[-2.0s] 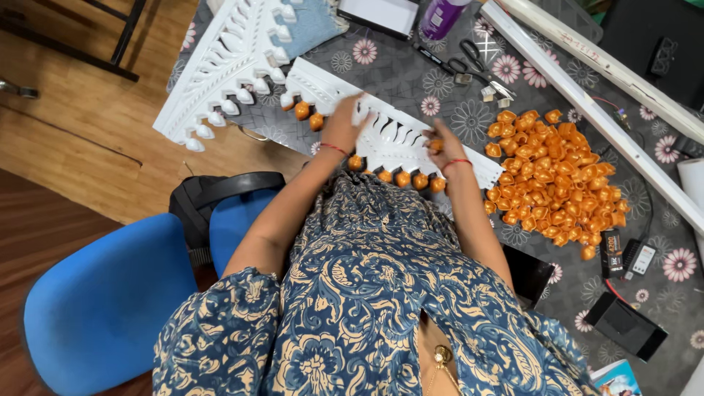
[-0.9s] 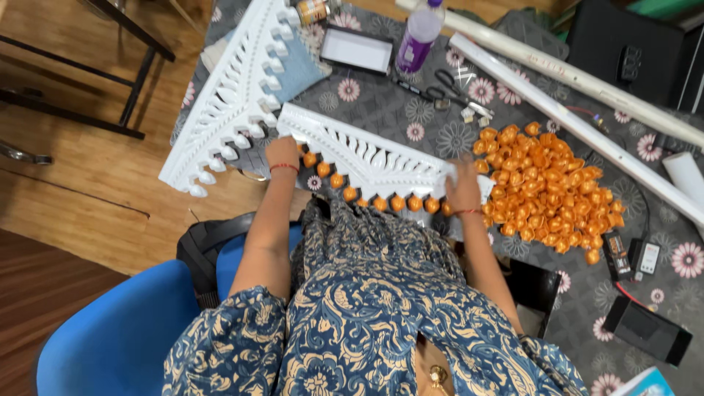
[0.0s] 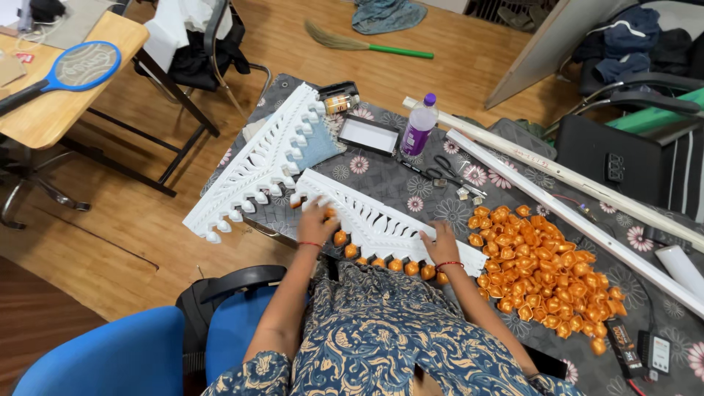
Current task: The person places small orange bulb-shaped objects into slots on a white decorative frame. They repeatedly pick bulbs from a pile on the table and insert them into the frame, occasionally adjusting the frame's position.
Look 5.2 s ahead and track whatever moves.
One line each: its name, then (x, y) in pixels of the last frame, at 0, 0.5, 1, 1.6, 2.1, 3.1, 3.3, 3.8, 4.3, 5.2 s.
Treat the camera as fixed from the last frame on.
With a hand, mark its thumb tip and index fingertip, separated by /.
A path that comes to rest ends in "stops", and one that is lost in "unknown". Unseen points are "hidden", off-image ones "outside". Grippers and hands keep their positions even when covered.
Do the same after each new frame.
small orange bulb: hidden hidden hidden hidden hidden (321, 229) (353, 224) hidden hidden hidden
left hand: (335, 218)/(330, 203) (395, 229)/(373, 204) (333, 213)/(326, 210) (336, 221)/(328, 217) (320, 207)/(318, 210) (324, 232)/(316, 230) (351, 230)/(352, 221) (370, 214)/(366, 205) (337, 218)/(332, 218) (363, 236)/(357, 223)
right hand: (418, 231)/(428, 218) (454, 232)/(454, 228) (532, 258)/(537, 244) (442, 260)/(441, 239) (434, 257)/(433, 235) (436, 258)/(436, 238) (429, 257)/(430, 233) (435, 240)/(432, 247) stops

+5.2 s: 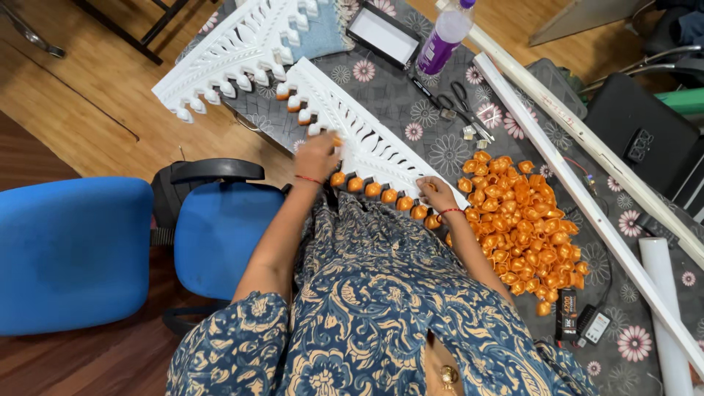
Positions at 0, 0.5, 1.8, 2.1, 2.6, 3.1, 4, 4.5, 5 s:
small orange bulb: hidden hidden (334, 161) (334, 158) (375, 147) (478, 172) hidden hidden hidden
left hand: (341, 148)/(338, 132) (411, 159)/(411, 142) (329, 143)/(327, 141) (326, 152)/(325, 141) (379, 154)/(376, 125) (356, 156)/(345, 140) (345, 167)/(338, 157) (333, 151)/(334, 153) (336, 161)/(330, 160)
right hand: (416, 177)/(414, 179) (463, 164)/(456, 165) (406, 190)/(426, 166) (407, 189)/(427, 165) (405, 174)/(413, 160) (471, 185)/(473, 173) (413, 175)/(428, 151) (404, 186)/(424, 158) (405, 187)/(424, 160)

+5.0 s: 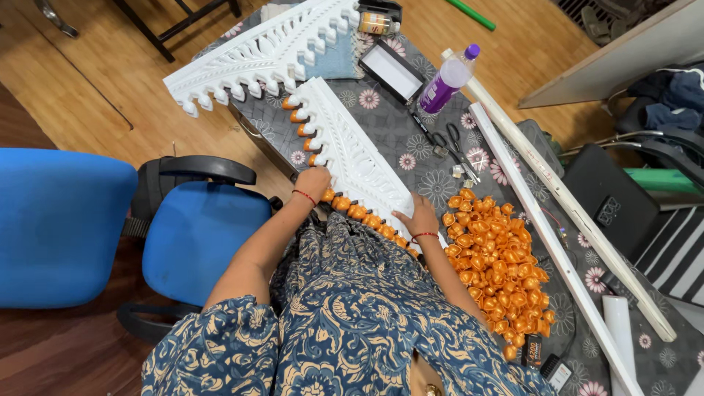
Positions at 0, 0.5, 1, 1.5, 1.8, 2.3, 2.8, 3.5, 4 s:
small orange bulb: hidden hidden hidden (321, 176) (400, 199) (469, 224) hidden hidden hidden
left hand: (329, 179)/(323, 176) (333, 166)/(334, 168) (331, 179)/(323, 173) (332, 180)/(320, 164) (398, 205)/(402, 186) (323, 179)/(322, 173) (322, 192)/(323, 175) (319, 202)/(328, 173) (319, 202)/(329, 168)
right hand: (391, 213)/(412, 191) (390, 211)/(397, 185) (376, 214)/(395, 185) (378, 207)/(393, 182) (415, 184)/(391, 183) (467, 230)/(469, 220) (331, 209)/(323, 205) (316, 196)/(318, 198) (323, 196)/(320, 187)

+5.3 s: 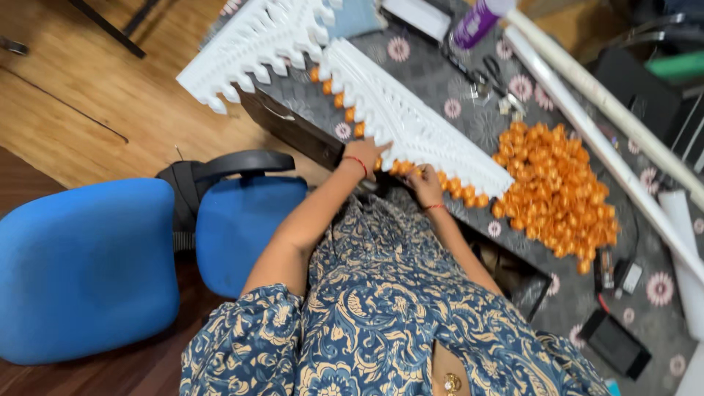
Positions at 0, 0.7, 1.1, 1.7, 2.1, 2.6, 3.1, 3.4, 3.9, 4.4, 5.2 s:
white decorative frame with orange bulbs: (406, 123) (406, 123) (413, 120) (421, 131) (417, 131) (418, 140) (406, 142) stops
left hand: (372, 182)/(393, 140) (383, 154)/(396, 141) (386, 144)/(389, 134) (403, 148)/(429, 115) (404, 151)/(429, 115) (404, 158)/(433, 116) (381, 160)/(416, 122) (376, 159)/(412, 121) (377, 160)/(411, 119) (381, 163)/(421, 121) (378, 165)/(424, 123)
right hand: (407, 165)/(410, 165) (408, 166)/(416, 166) (397, 165)/(413, 161) (410, 170)/(425, 172) (413, 160)/(426, 172) (415, 168)/(422, 182) (395, 176)/(398, 189) (387, 178)/(394, 189) (395, 178)/(404, 191) (393, 176)/(407, 184) (389, 176)/(397, 186)

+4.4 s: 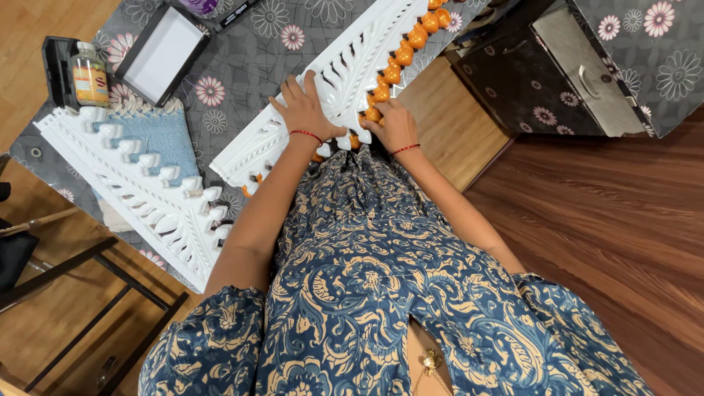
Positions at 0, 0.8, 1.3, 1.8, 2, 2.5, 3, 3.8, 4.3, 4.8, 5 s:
handful of orange bulbs: (373, 113) (366, 118) (405, 121) (404, 90) (392, 93) hidden hidden (393, 101) (448, 48) outside hidden
right hand: (362, 123)/(375, 106) (360, 124)/(373, 117) (410, 105)/(399, 105) (395, 91)/(385, 77) (379, 94)/(386, 84) (374, 92)/(379, 84) (378, 83)/(379, 80) (379, 96)/(390, 90) (452, 15)/(444, 22) outside (417, 17)/outside

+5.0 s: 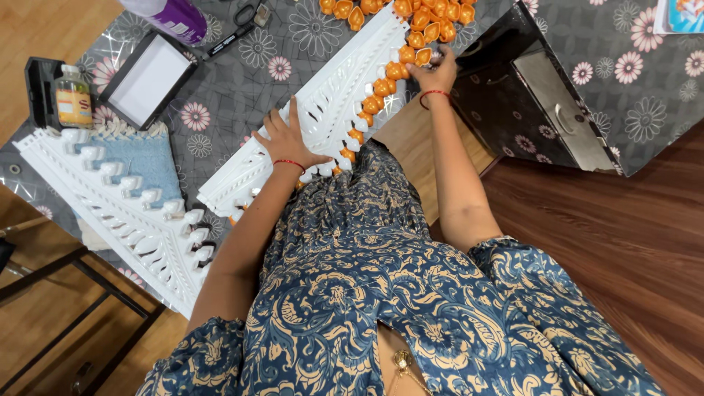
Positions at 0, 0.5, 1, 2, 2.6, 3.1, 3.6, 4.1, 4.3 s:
right hand: (402, 58)/(440, 34) (411, 66)/(427, 52) (360, 104)/(368, 96) (360, 107)/(368, 96) (366, 117)/(363, 102) (430, 65)/(449, 58) (410, 27)/outside outside outside

